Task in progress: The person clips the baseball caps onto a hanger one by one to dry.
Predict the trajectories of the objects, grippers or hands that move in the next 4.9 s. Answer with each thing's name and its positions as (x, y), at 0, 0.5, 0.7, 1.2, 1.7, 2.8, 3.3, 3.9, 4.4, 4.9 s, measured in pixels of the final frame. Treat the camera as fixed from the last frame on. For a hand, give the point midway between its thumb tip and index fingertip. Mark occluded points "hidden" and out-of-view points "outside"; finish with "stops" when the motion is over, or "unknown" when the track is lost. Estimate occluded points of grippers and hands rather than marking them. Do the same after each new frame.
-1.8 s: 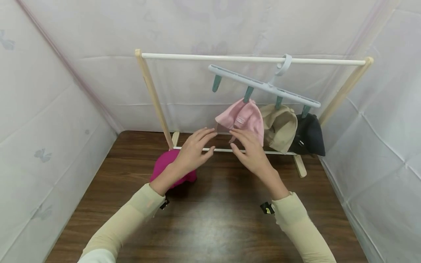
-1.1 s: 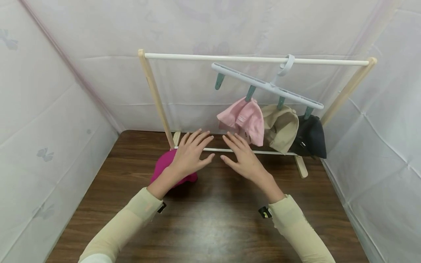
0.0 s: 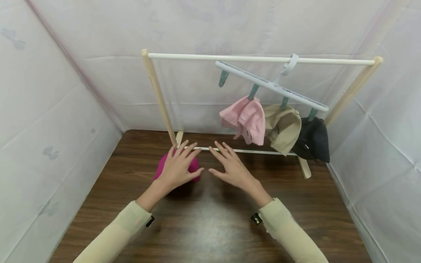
magenta baseball cap: (178, 166) (178, 166) (178, 166) (178, 166) (178, 166) (192, 182) (196, 185) (197, 189) (198, 189) (195, 187)
left hand: (196, 160) (187, 170) (184, 175) (177, 181) (173, 184) (170, 187) (169, 189) (174, 190) stops
right hand: (204, 159) (194, 168) (192, 171) (184, 178) (179, 180) (180, 181) (182, 180) stops

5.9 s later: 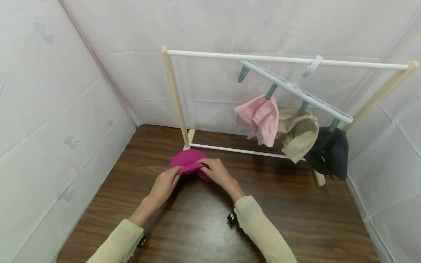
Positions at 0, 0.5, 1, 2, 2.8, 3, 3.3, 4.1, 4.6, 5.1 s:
magenta baseball cap: (190, 164) (191, 165) (197, 163) (204, 160) (207, 158) (209, 157) (214, 155) (217, 150) (221, 148) (223, 143)
left hand: (177, 172) (176, 167) (184, 158) (192, 147) (193, 148) (196, 146) (201, 144) (206, 135) (210, 133) (215, 126)
right hand: (191, 166) (193, 161) (198, 153) (206, 148) (211, 142) (213, 140) (218, 139) (223, 136) (227, 132) (230, 128)

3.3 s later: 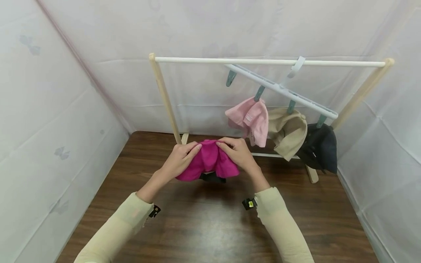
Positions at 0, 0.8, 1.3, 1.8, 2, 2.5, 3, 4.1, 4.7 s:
magenta baseball cap: (208, 160) (211, 155) (214, 153) (216, 147) (217, 145) (220, 141) (221, 134) (220, 132) (219, 127)
left hand: (194, 150) (199, 141) (202, 138) (207, 132) (208, 128) (211, 123) (213, 116) (214, 109) (216, 104)
right hand: (211, 143) (215, 140) (219, 136) (222, 132) (224, 130) (226, 125) (228, 120) (226, 115) (226, 111)

